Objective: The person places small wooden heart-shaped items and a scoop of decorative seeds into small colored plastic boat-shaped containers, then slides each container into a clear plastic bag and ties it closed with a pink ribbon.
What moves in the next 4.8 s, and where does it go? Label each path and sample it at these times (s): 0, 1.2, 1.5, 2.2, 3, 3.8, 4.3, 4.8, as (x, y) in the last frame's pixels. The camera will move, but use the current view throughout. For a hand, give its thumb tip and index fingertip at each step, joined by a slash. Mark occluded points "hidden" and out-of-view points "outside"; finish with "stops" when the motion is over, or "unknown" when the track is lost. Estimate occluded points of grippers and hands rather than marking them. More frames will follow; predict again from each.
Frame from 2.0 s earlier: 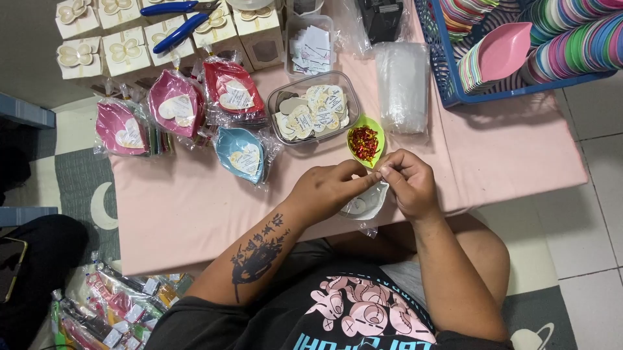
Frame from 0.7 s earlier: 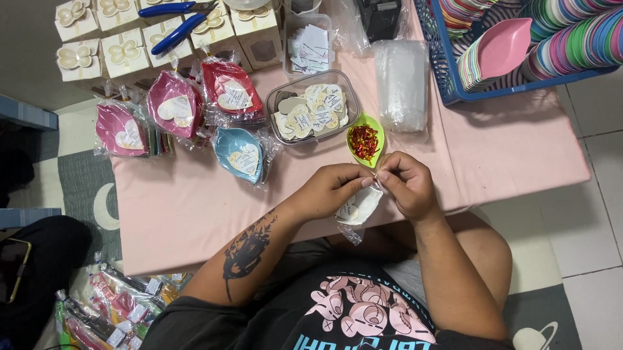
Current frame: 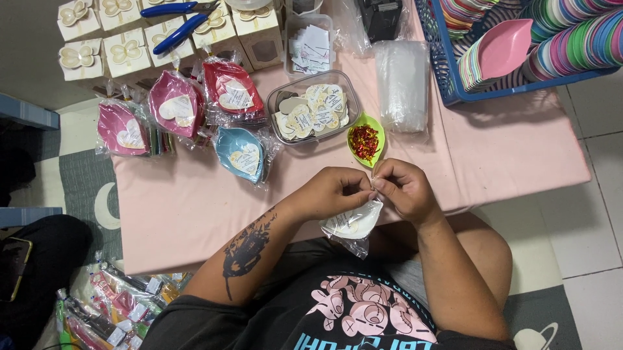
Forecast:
white leaf-shaped dish in clear bag: (352, 221) (357, 173) (343, 188) (228, 154) (233, 155) stops
left hand: (368, 198)/(366, 201) (342, 158)/(346, 140) (326, 177)/(323, 152) (209, 167)/(205, 151) (229, 169)/(220, 146) (233, 171)/(224, 148) (228, 171)/(222, 145) (231, 168)/(220, 143)
right hand: (376, 182)/(379, 190) (374, 168)/(372, 153) (356, 184)/(358, 178) (246, 142)/(241, 140) (244, 162)/(239, 140) (239, 165)/(237, 141) (235, 184)/(236, 136) (242, 189)/(242, 134)

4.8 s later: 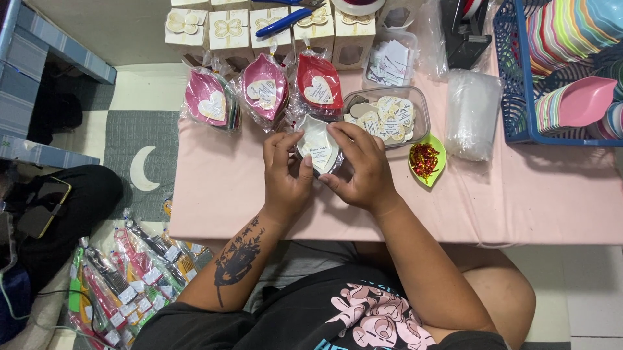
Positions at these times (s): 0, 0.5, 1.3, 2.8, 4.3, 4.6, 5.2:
left hand: (310, 157)/(303, 131) (306, 153)/(305, 131) (304, 158)/(306, 136) (307, 157)/(305, 136) (306, 157)/(304, 136) (307, 158)/(304, 133) (305, 158)/(290, 129)
right hand: (316, 180)/(328, 128) (326, 166)/(327, 126) (320, 171)/(328, 130) (319, 174)/(327, 125) (318, 172)/(327, 129) (320, 171)/(329, 119) (336, 172)/(347, 141)

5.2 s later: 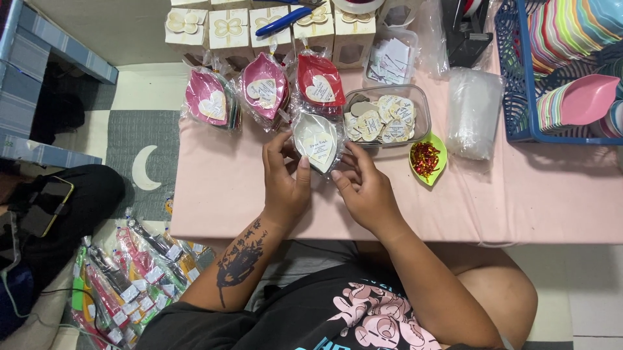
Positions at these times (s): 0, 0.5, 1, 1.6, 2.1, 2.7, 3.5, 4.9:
left hand: (306, 157)/(291, 129) (304, 159)/(283, 140) (386, 211)/(394, 209) (465, 166)/(491, 159) (473, 160)/(493, 152) (492, 159)/(498, 151) stops
right hand: (338, 172)/(349, 141) (351, 171)/(358, 140) (479, 177)/(473, 173) (497, 175)/(500, 164) (504, 176)/(501, 162) (510, 178)/(515, 161) (507, 157)/(504, 161) (509, 161)/(507, 163)

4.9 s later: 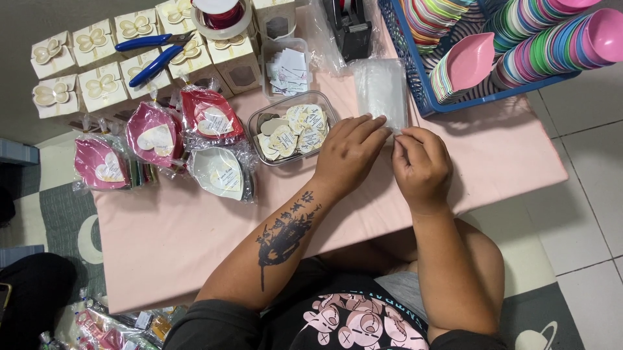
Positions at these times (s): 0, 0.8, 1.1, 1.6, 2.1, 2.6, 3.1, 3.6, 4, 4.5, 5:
clear plastic bag: hidden hidden hidden hidden hidden hidden (385, 109) (385, 110) (387, 124) (385, 130) (383, 130)
left hand: (384, 136)/(389, 128) (386, 140)/(387, 130) (381, 135)/(387, 128) (383, 134)/(387, 133) (385, 134)/(384, 134) (384, 134)/(384, 135) (386, 148)/(393, 142) (387, 149)/(390, 140) (396, 158)/(384, 138) (389, 165)/(383, 133) (379, 152)/(388, 126)
right hand: (401, 137)/(399, 139) (406, 135)/(405, 139) (406, 135)/(405, 139) (398, 138)/(397, 138) (398, 137)/(394, 137) (398, 139)/(398, 138) (402, 134)/(406, 141) (404, 134)/(404, 140) (407, 147)/(407, 151) (401, 150)/(400, 146) (399, 158)/(392, 153)

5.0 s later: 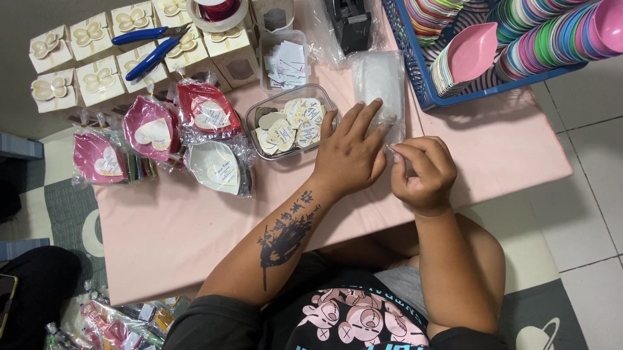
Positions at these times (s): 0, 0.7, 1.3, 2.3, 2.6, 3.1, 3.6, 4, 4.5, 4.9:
clear plastic bag: (383, 124) (391, 133) (393, 138) (411, 149) (424, 159) (424, 162) (395, 146) (394, 138) (392, 141) (390, 142)
left hand: (379, 147)/(388, 121) (390, 144)/(385, 130) (392, 159)/(392, 135) (398, 168)/(388, 129) (407, 175)/(393, 129) (406, 207)/(404, 136) (378, 141)/(370, 144) (368, 134)/(361, 139) (367, 131)/(365, 130) (366, 132)/(364, 127)
right hand: (398, 153)/(391, 148) (416, 140)/(409, 144) (421, 138)/(411, 144) (471, 136)/(458, 145) (481, 134)/(469, 140) (477, 133)/(464, 136) (425, 132)/(449, 123) (423, 130)/(427, 132) (424, 137)/(438, 135) (413, 157)/(398, 143)

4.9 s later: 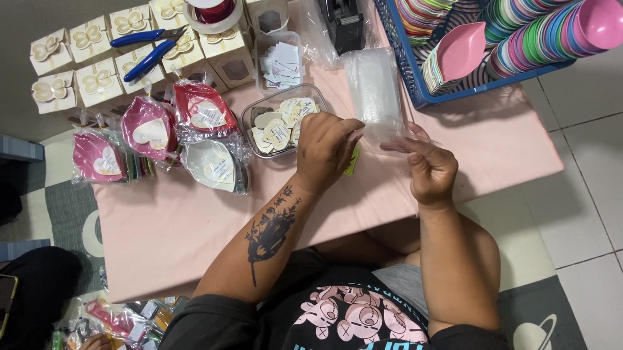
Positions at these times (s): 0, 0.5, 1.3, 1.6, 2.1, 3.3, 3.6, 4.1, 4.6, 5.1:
clear plastic bag: (386, 139) (357, 141) (341, 164) (342, 166) (344, 166) (343, 161) (347, 161) (349, 170) (339, 164) (354, 168)
pink leaf-shaped dish: (460, 52) (460, 52) (460, 52) (460, 52) (464, 55) (375, 203) (368, 201) (351, 184) (329, 163) (350, 172)
left hand: (362, 130)/(359, 125) (305, 143)/(298, 96) (314, 146)/(338, 119) (300, 148)/(320, 122) (309, 152)/(327, 125) (297, 139)/(321, 114) (334, 154)/(351, 134) (350, 167)/(359, 164) (346, 157)/(346, 168) (333, 165)/(336, 131)
right hand: (408, 153)/(393, 140) (366, 187)/(354, 158) (331, 232)/(333, 172) (427, 134)/(426, 121) (481, 49)/(491, 48) (380, 184)/(380, 174) (375, 181)/(388, 168) (368, 167)/(389, 158) (364, 170)/(364, 167) (386, 162)/(386, 161)

